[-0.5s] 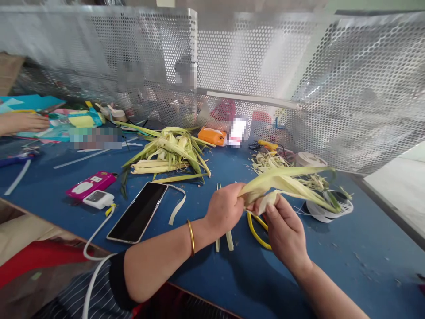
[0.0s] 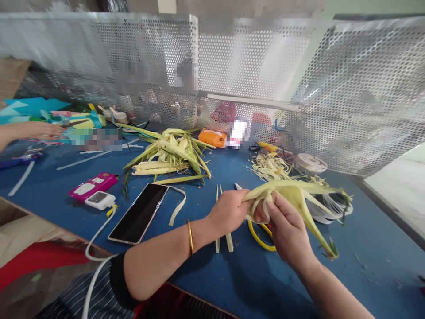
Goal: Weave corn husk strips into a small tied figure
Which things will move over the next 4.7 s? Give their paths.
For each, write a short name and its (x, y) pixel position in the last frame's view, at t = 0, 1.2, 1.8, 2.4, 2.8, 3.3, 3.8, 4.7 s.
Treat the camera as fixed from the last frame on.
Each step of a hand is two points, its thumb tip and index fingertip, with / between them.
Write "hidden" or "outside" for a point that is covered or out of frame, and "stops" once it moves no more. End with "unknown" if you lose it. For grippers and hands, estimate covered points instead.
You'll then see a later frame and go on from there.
large corn husk bunch: (282, 193) hidden (154, 152) stops
pale corn husk leaf: (262, 210) (266, 178) (254, 200) (236, 178) (227, 168) (228, 166) (235, 175) (221, 160)
red and yellow scissors: (256, 227) (256, 227) (256, 227) (254, 213) (267, 209) (271, 210) (271, 210) (262, 215)
right hand: (267, 200)/(265, 218) (276, 187)/(278, 200) (268, 196)/(266, 202) (264, 222)/(259, 210) (258, 214)/(252, 197) (258, 205)/(253, 197) (255, 201)/(252, 197) (248, 212)/(250, 214)

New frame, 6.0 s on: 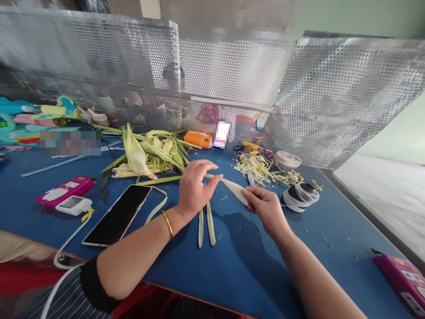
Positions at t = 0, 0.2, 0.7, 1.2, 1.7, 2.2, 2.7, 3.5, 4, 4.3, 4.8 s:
pale corn husk leaf: (234, 188) (238, 173) (232, 177) (231, 181) (232, 181) (232, 184) (237, 186) (246, 193) (236, 196) (234, 198) (231, 200)
left hand: (220, 176)/(220, 174) (223, 177)/(217, 181) (233, 194)/(229, 199) (239, 195)/(232, 202) (240, 195)/(234, 203) (237, 194)/(231, 200) (239, 197)/(232, 203) (235, 200)/(230, 205) (240, 197)/(233, 205) (241, 196)/(233, 204) (238, 193)/(231, 199)
right hand: (240, 191)/(240, 197) (240, 189)/(240, 192) (233, 196)/(234, 199) (231, 197)/(232, 202) (233, 199)/(232, 201) (235, 195)/(234, 201) (237, 192)/(242, 205) (234, 195)/(237, 200) (230, 198)/(230, 204) (235, 195)/(233, 206) (231, 199)/(234, 213)

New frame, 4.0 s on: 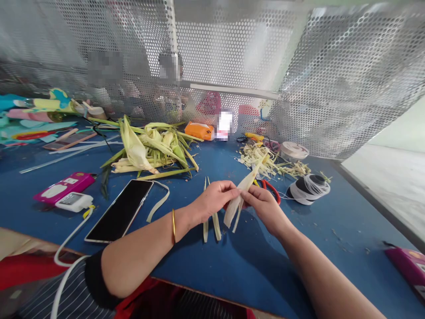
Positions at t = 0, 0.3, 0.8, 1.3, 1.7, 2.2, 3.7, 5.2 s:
pale corn husk leaf: (242, 190) (240, 192) (236, 193) (233, 202) (241, 213) (239, 214) (229, 206) (225, 183)
left hand: (246, 190)/(238, 199) (247, 189)/(239, 198) (244, 186)/(237, 193) (242, 192)/(236, 197) (246, 186)/(235, 192) (248, 187)/(241, 200) (241, 180)/(240, 186) (232, 174)/(234, 181)
right hand: (236, 192)/(235, 198) (241, 189)/(239, 200) (237, 193)/(240, 207) (241, 187)/(243, 198) (239, 189)/(242, 204) (240, 191)/(245, 204) (229, 197)/(233, 201) (239, 193)/(237, 189)

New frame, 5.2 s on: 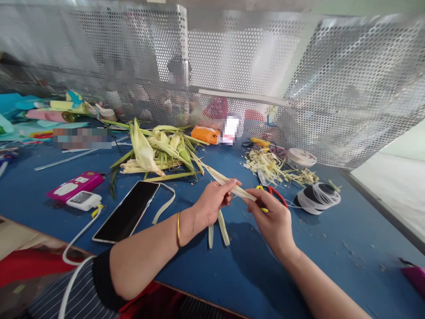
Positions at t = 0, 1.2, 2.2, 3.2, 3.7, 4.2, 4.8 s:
pale corn husk leaf: (232, 188) (234, 186) (224, 180) (210, 157) (227, 169) (235, 176) (232, 174)
narrow corn husk strip: (222, 228) (222, 228) (222, 228) (222, 228) (247, 178) (241, 177) (235, 176)
left hand: (240, 179)/(241, 186) (245, 181)/(242, 188) (211, 152)/(210, 161) (230, 171)/(233, 176) (241, 185)/(241, 189) (251, 194)/(245, 200) (245, 189)/(244, 193)
right hand: (246, 199)/(244, 194) (248, 198)/(244, 204) (244, 201)/(243, 211) (225, 228)/(232, 231) (248, 196)/(250, 203) (244, 198)/(250, 204) (240, 198)/(238, 203)

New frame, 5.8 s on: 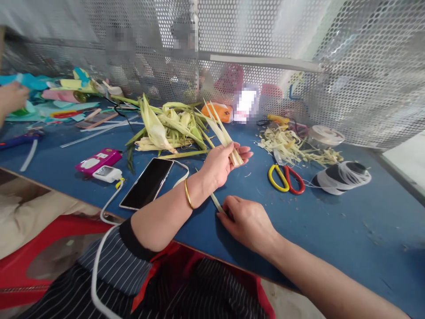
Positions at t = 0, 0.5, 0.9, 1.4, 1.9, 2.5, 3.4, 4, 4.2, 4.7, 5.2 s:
pale corn husk leaf: (224, 138) (240, 152) (249, 159) (253, 157) (253, 156) (283, 169) (260, 174) (260, 193) (255, 190) (250, 192) (245, 193)
narrow corn husk strip: (215, 201) (265, 157) (260, 155) (260, 147) hidden hidden hidden hidden hidden hidden hidden
left hand: (234, 144)/(238, 145) (251, 160)/(256, 166) (256, 168)/(260, 174) (261, 167)/(268, 172) (263, 167)/(262, 174) (281, 187)/(261, 196) (264, 165)/(252, 188) (298, 169)/(291, 174) (299, 168)/(286, 176) (283, 170)/(280, 177) (259, 164)/(267, 166)
right hand: (223, 213)/(226, 215) (263, 170)/(265, 180) (259, 175)/(260, 182) (260, 176)/(261, 185) (261, 172)/(264, 185) (290, 157)/(282, 156) (296, 156)/(293, 161) (290, 160)/(288, 164) (287, 161)/(285, 166) (283, 162)/(283, 171) (286, 178)/(286, 174)

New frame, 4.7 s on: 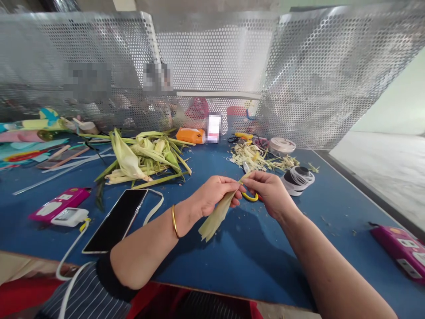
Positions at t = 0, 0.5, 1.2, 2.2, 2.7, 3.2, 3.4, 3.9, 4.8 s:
pale corn husk leaf: (219, 211) (219, 212) (219, 211) (220, 213) (220, 212) (219, 219) (220, 229) (220, 222) (204, 189)
red and yellow scissors: (251, 188) (249, 183) (231, 189) (231, 189) (231, 189) (231, 189) (231, 189) (231, 189) (240, 199)
white thread: hidden hidden (262, 189) (262, 190) (290, 161) (302, 189) (310, 208) (245, 219) (233, 177)
left hand: (244, 185)/(243, 191) (228, 181)/(233, 182) (228, 181)/(233, 182) (230, 183)/(234, 185) (233, 185)/(236, 188) (239, 191)/(240, 194) (245, 201)/(249, 207) (243, 195)/(245, 198) (212, 166)/(213, 166)
right hand: (240, 179)/(245, 186) (257, 189)/(257, 185) (268, 188)/(267, 187) (259, 190)/(262, 192) (282, 140)/(284, 147) unknown

